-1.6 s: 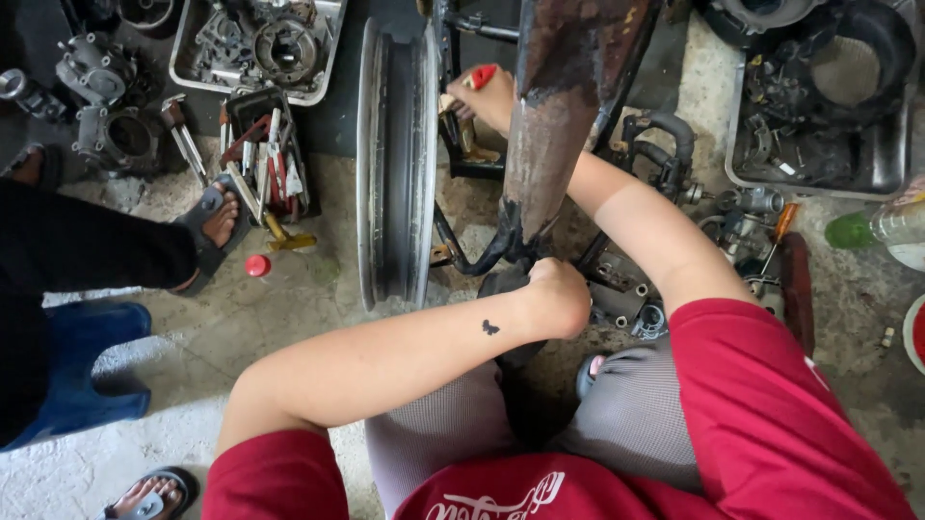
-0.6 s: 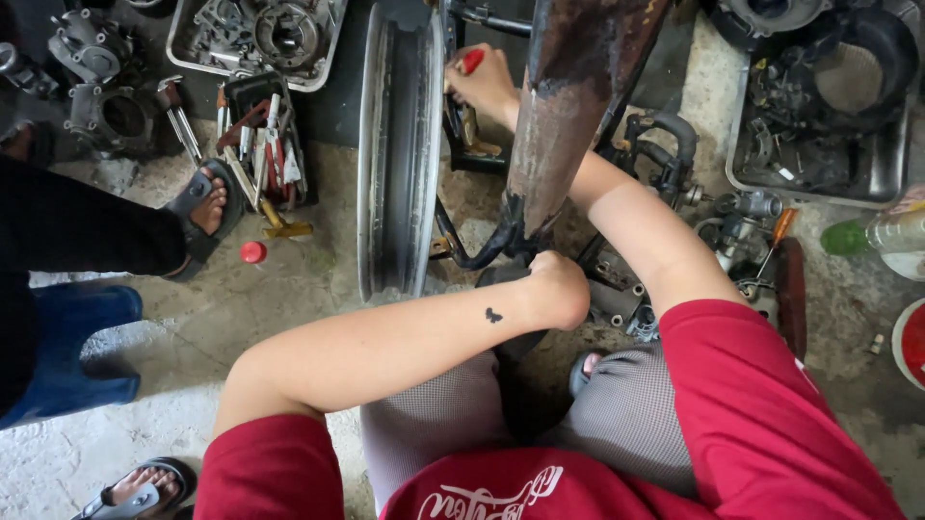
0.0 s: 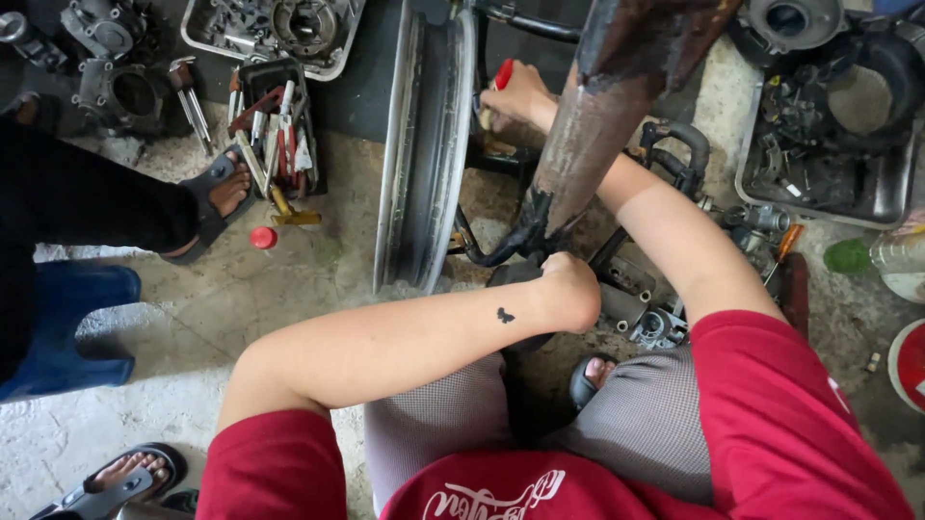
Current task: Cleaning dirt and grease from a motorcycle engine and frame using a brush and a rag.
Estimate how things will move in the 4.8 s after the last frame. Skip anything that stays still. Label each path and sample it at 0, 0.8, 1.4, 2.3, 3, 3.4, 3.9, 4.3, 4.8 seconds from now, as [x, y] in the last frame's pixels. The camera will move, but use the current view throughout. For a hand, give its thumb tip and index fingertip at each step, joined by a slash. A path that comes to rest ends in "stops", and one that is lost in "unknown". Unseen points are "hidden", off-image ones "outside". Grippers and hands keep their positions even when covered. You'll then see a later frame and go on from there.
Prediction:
paintbrush with red-tipped wooden handle: [496, 92] [504, 119] [488, 147] [522, 109] [500, 112] [497, 92] [510, 109] [552, 95] [601, 79]
dark gray greasy rag: [516, 279] [514, 280] [515, 282] [518, 283] [515, 280] [514, 278] [513, 278] [515, 275] [523, 322]
right hand: [483, 98]/[494, 111] [480, 130]/[488, 135] [473, 163]/[497, 156] [507, 106]/[507, 109] [482, 107]/[481, 123] [482, 92]/[487, 112] [497, 106]/[494, 116] [545, 61]/[555, 63] [597, 84]/[598, 85]

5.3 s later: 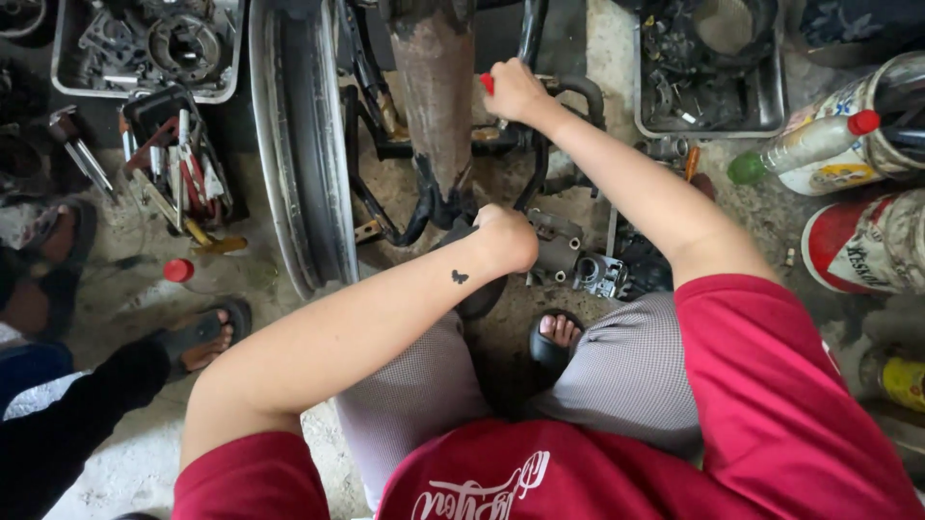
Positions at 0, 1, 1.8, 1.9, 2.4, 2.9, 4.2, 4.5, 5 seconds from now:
paintbrush with red-tipped wooden handle: [490, 90] [495, 91] [494, 103] [501, 93] [505, 86] [506, 72] [589, 80] [597, 94] [588, 92]
left hand: [522, 259]/[517, 244] [527, 273]/[522, 250] [526, 270]/[516, 249] [523, 270]/[513, 254] [514, 266]/[514, 263] [513, 264]/[505, 252] stops
right hand: [488, 94]/[505, 99] [495, 99]/[508, 103] [508, 114]/[512, 123] [506, 96]/[510, 98] [499, 67]/[507, 73] [494, 71]/[506, 71] [578, 77]/[581, 76] [585, 86]/[589, 89] [573, 90]/[586, 97]

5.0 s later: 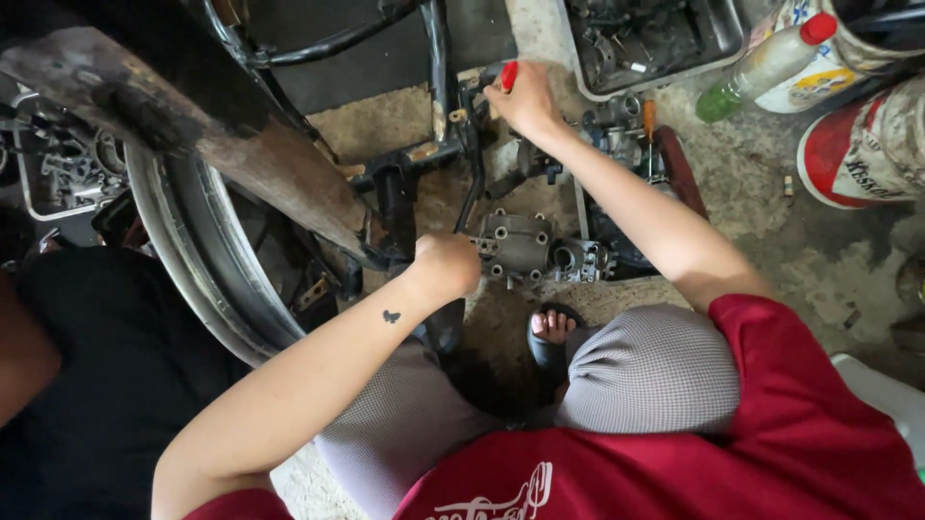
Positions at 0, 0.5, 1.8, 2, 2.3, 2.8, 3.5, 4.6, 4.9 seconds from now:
paintbrush with red-tipped wooden handle: [503, 87] [517, 110] [500, 55] [499, 54] [482, 68] [482, 79] [468, 91] [436, 57] [406, 118]
right hand: [488, 89]/[502, 94] [501, 110]/[516, 112] [486, 42]/[489, 49] [488, 46]/[490, 54] [463, 65]/[469, 65] [461, 85]/[471, 85] [446, 105]/[459, 109] [412, 55]/[423, 56] [396, 136]/[414, 133]

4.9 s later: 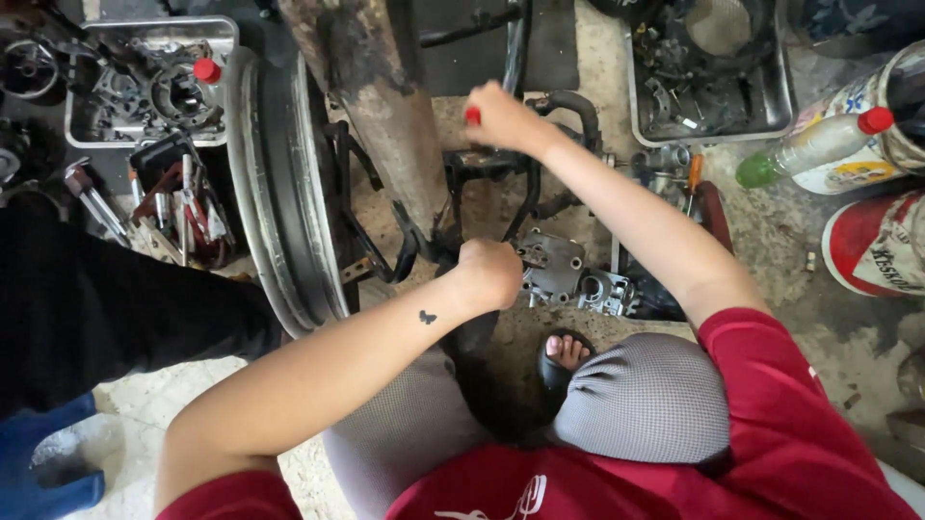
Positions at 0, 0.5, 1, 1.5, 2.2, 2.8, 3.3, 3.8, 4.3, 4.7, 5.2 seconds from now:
paintbrush with red-tipped wooden handle: [474, 121] [494, 103] [478, 126] [445, 148] [453, 159] [467, 180] [489, 164] [473, 172] [478, 174] [582, 180] [499, 284]
dark gray greasy rag: [471, 331] [469, 335] [463, 305] [453, 324] [469, 327] [475, 318] [479, 312] [504, 302] [517, 323] [432, 363] [427, 358]
left hand: [498, 286]/[490, 293] [497, 290]/[493, 295] [525, 334]/[516, 320] [516, 355]/[518, 328] [537, 359]/[531, 327] [539, 352]/[530, 317] [539, 346]/[530, 318] [596, 357]/[559, 304] [600, 354]/[591, 351] [519, 339]/[522, 349] [487, 350]/[489, 358]
right hand: [460, 136]/[479, 137] [476, 95]/[487, 87] [463, 136]/[484, 141] [430, 159]/[437, 158] [440, 170]/[454, 167] [445, 188]/[455, 199] [475, 158]/[479, 158] [449, 174]/[465, 189] [452, 182]/[457, 174] [597, 151]/[607, 152] [475, 281]/[472, 282]

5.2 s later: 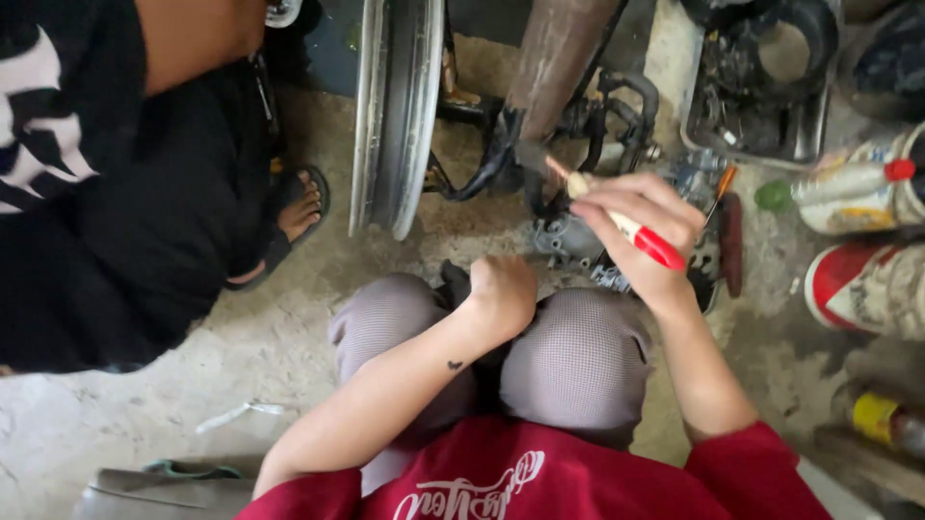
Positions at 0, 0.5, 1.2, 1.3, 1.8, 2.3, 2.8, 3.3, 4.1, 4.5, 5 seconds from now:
paintbrush with red-tipped wooden handle: [600, 207] [540, 233] [632, 212] [684, 199] [664, 162] [640, 179] [720, 208] [769, 243] [754, 246] [754, 252] [749, 252]
dark gray greasy rag: [457, 285] [428, 275] [469, 289] [473, 284] [473, 329] [509, 306] [541, 236] [572, 221] [566, 241] [547, 232] [555, 228]
left hand: [515, 290]/[515, 298] [485, 283]/[484, 282] [507, 329]/[539, 295] [508, 321]/[527, 299] [487, 267]/[494, 260] [518, 236]/[537, 197] [565, 178]/[579, 185] [544, 220]/[574, 223] [546, 215]/[553, 211] [526, 189]/[555, 164] [543, 224]/[546, 222]
right hand: [574, 201]/[577, 199] [525, 240]/[527, 235] [630, 184]/[609, 205] [659, 193]/[672, 216] [639, 138]/[644, 177] [636, 157]/[633, 170] [742, 192]/[729, 188] [802, 238]/[791, 235] [782, 236]/[772, 238] [785, 244]/[772, 245] [777, 241]/[767, 245]

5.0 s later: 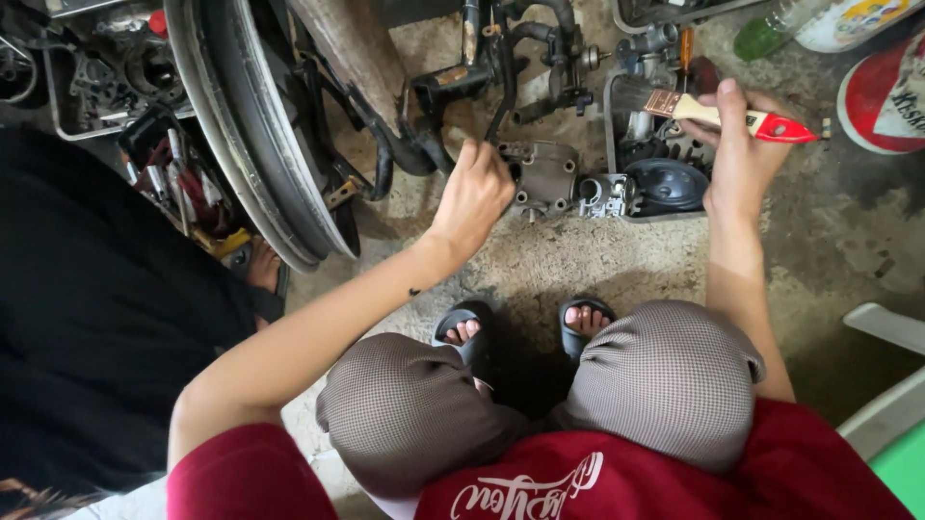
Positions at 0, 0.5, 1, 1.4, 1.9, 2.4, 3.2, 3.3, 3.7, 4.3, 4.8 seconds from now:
paintbrush with red-tipped wooden handle: [705, 113] [695, 118] [709, 121] [598, 137] [598, 138] [635, 136] [682, 120] [682, 121] [690, 130] [578, 141] [461, 226]
dark gray greasy rag: [491, 181] [498, 202] [505, 194] [502, 203] [472, 241] [476, 228] [529, 187] [526, 192] [480, 246] [436, 223] [412, 246]
left hand: [477, 183]/[480, 179] [498, 124]/[520, 115] [491, 122]/[512, 116] [484, 207]/[483, 199] [480, 216]/[477, 209] [480, 182]/[480, 172] [524, 151]/[524, 154] [528, 155]/[523, 155] [468, 180]/[478, 188] [459, 257]/[461, 252] [391, 244]/[388, 237]
right hand: [728, 85]/[725, 95] [713, 93]/[713, 92] [731, 94]/[726, 97] [605, 103]/[613, 116] [621, 109]/[612, 126] [660, 107]/[649, 123] [726, 89]/[709, 106] [723, 93]/[710, 110] [729, 101]/[718, 118] [563, 148]/[584, 140] [461, 242]/[460, 238]

